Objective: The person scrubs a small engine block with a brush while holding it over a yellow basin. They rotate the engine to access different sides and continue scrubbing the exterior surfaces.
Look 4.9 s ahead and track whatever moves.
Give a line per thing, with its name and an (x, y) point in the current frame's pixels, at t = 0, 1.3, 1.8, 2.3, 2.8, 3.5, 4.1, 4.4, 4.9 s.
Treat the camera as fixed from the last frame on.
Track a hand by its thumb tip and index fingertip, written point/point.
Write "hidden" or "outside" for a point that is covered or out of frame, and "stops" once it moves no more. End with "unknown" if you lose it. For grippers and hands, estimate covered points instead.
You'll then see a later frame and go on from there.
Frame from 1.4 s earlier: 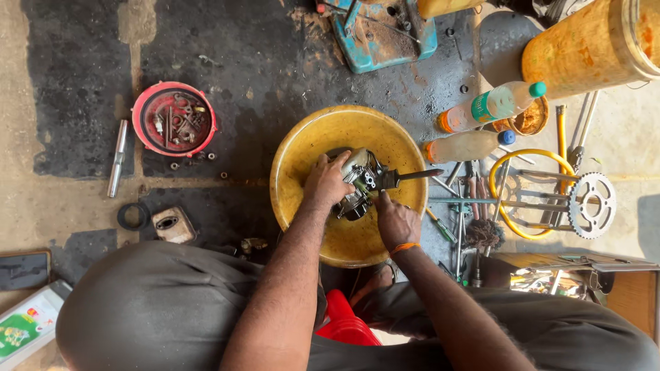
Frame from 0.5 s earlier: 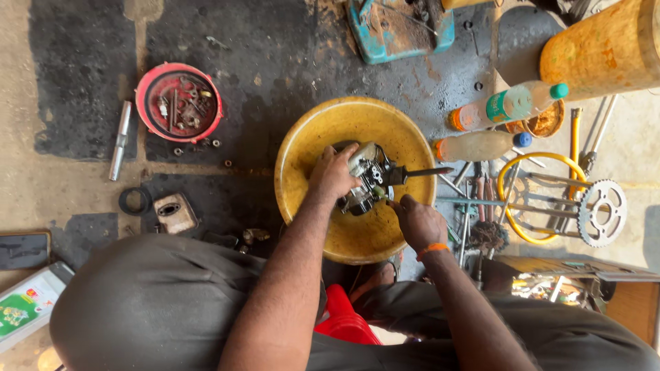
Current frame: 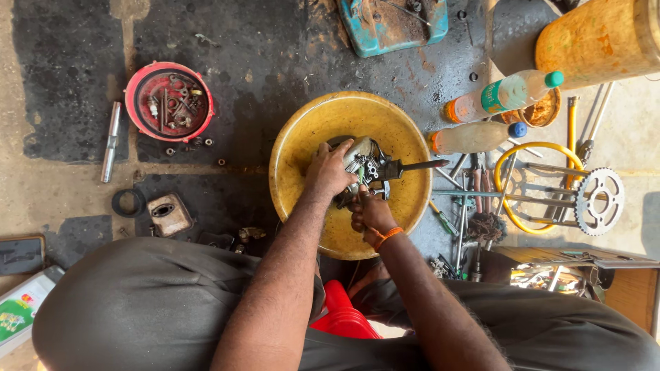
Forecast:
small metal engine block: (358, 172) (359, 172) (358, 174) (360, 175) (368, 180) (366, 154) (365, 180) (368, 178) (369, 173)
green toothbrush: (362, 179) (367, 180) (382, 190) (392, 190) (390, 200) (377, 188) (388, 205) (378, 202) (376, 191)
left hand: (356, 182)/(350, 140) (357, 180)/(349, 137) (356, 183)/(351, 138) (365, 178)/(352, 138) (388, 168)/(359, 148) (378, 143)/(360, 114) (369, 185)/(360, 150) (372, 181)/(363, 137) (374, 178)/(361, 131)
right hand: (363, 190)/(364, 201) (375, 189)/(382, 196) (383, 184)/(392, 184) (401, 200)/(409, 207) (388, 210)/(390, 213) (386, 200)/(385, 198) (403, 219)/(402, 219) (389, 211)/(394, 206) (379, 200)/(376, 207)

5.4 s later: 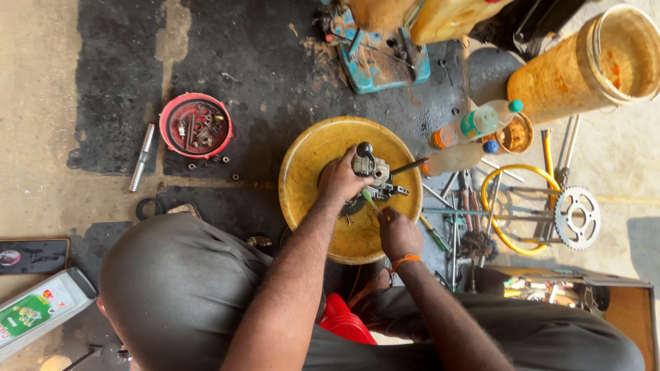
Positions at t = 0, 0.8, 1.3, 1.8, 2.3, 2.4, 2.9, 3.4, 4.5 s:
small metal engine block: (368, 179) (369, 182) (366, 179) (368, 181) (359, 178) (357, 175) (361, 172) (359, 171) (352, 166)
green toothbrush: (371, 203) (378, 201) (378, 198) (379, 199) (372, 218) (381, 216) (377, 203) (372, 190) (379, 188)
left hand: (371, 182)/(354, 144) (374, 183)/(359, 145) (371, 179)/(354, 142) (372, 183)/(357, 144) (361, 170)/(348, 142) (361, 169)/(348, 141) (363, 165)/(348, 143) (360, 165)/(347, 148) (357, 154)/(337, 135)
right hand: (379, 212)/(382, 214) (387, 212)/(390, 215) (384, 208)/(389, 212) (384, 212)/(386, 213) (379, 219)/(381, 228) (386, 220)/(391, 226) (387, 216)/(387, 223) (376, 196)/(382, 200) (385, 194)/(390, 202)

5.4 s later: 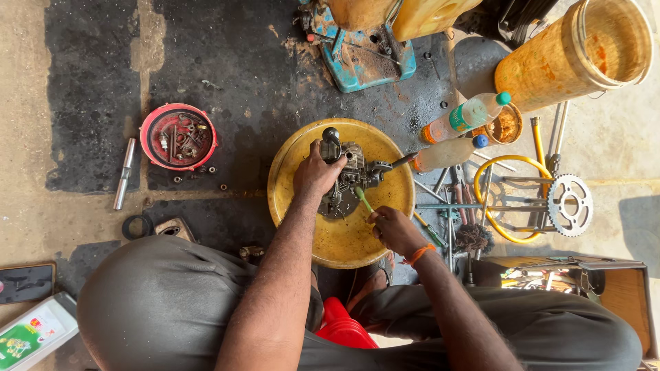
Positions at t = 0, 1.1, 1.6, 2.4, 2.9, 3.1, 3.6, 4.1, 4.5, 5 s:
small metal engine block: (344, 170) (350, 164) (357, 164) (356, 162) (340, 196) (344, 192) (347, 184) (342, 207) stops
green toothbrush: (365, 202) (368, 186) (371, 186) (375, 189) (363, 223) (364, 221) (375, 201) (363, 207) (356, 200) (361, 207)
left hand: (344, 161)/(315, 141) (361, 160)/(324, 146) (367, 165)/(328, 147) (364, 161)/(329, 143) (342, 168)/(316, 180) (344, 163)/(315, 171) (351, 199)/(317, 166) (341, 202)/(326, 181) (344, 204)/(329, 176) (344, 202)/(328, 174)
right hand: (375, 221)/(370, 225) (370, 200)/(376, 205) (377, 203)/(385, 207) (379, 203)/(384, 205) (373, 227)/(377, 224) (372, 227)/(376, 229) (385, 214)/(387, 217) (372, 213)/(380, 215) stops

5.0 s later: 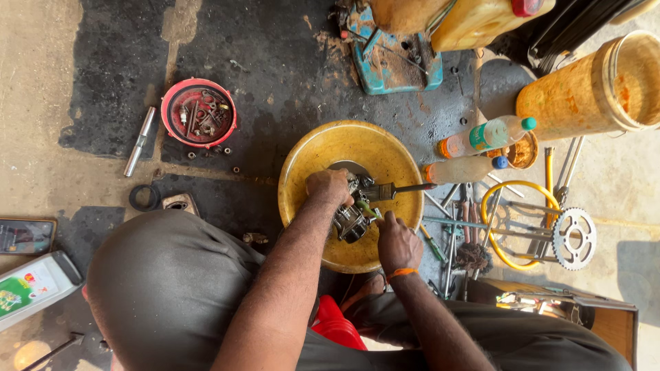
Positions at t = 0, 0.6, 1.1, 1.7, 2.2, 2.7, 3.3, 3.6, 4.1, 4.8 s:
small metal engine block: (351, 208) (351, 205) (354, 201) (355, 200) (357, 205) (359, 212) (364, 195) (361, 189) (359, 198) (364, 192)
green toothbrush: (370, 211) (371, 205) (375, 200) (375, 201) (398, 216) (390, 224) (403, 229) (371, 216) (383, 221) (378, 213)
left hand: (353, 204)/(341, 174) (349, 200)/(340, 168) (352, 198)/(352, 163) (352, 197)/(350, 164) (359, 206)/(347, 169) (379, 196)/(355, 180) (381, 174)/(356, 158) (368, 184)/(343, 144) (363, 199)/(343, 158) (374, 204)/(354, 167)
right hand: (375, 217)/(384, 221) (383, 211)/(392, 212) (387, 205)/(394, 207) (386, 206)/(396, 210) (401, 217)/(412, 221) (395, 235)/(400, 230) (409, 239)/(408, 254) (377, 228)/(379, 227) (389, 242)/(383, 242) (368, 224)/(364, 229)

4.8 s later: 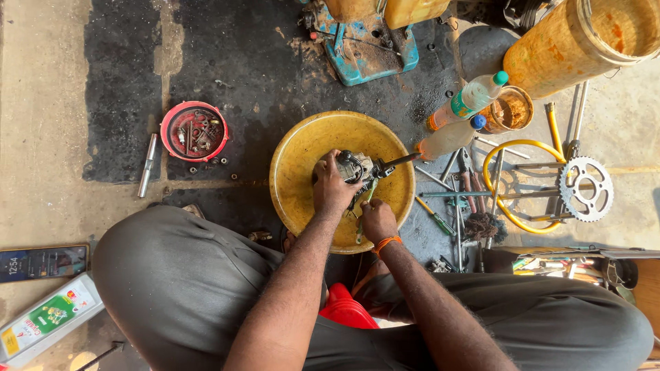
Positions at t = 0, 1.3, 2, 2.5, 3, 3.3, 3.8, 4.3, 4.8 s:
green toothbrush: (370, 193) (384, 202) (371, 203) (363, 203) (358, 190) (353, 185) (356, 177) (356, 186) (354, 174)
left hand: (362, 183)/(336, 151) (382, 180)/(326, 160) (378, 165)/(329, 150) (348, 171)/(316, 150) (352, 170)/(321, 152) stops
right hand: (361, 204)/(360, 211) (385, 210)/(386, 215) (368, 212)/(372, 206) (368, 211)/(372, 213) (363, 201)/(363, 208) (354, 190)/(354, 198) (359, 191)/(357, 207) (357, 190)/(355, 207) (357, 185)/(351, 201)

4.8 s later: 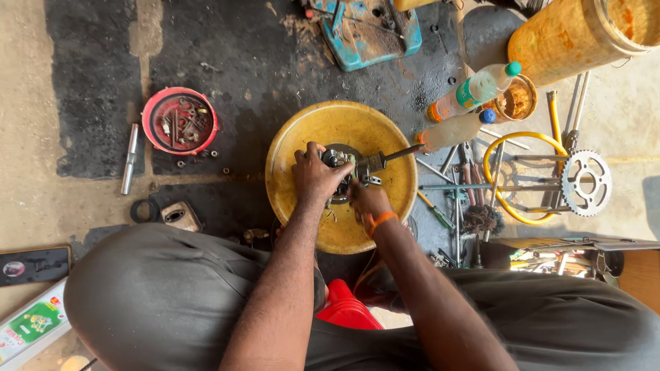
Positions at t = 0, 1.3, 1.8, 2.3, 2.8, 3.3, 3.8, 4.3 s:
green toothbrush: (354, 170) (351, 176) (359, 189) (362, 186) (366, 183) (369, 192) (358, 196) (362, 180)
right hand: (357, 182)/(351, 198) (355, 190)/(350, 210) (362, 197)/(358, 218) (361, 199)/(369, 214) (365, 196)/(373, 211) (368, 197)/(373, 210) (364, 201)/(368, 216) (364, 189)/(358, 209)

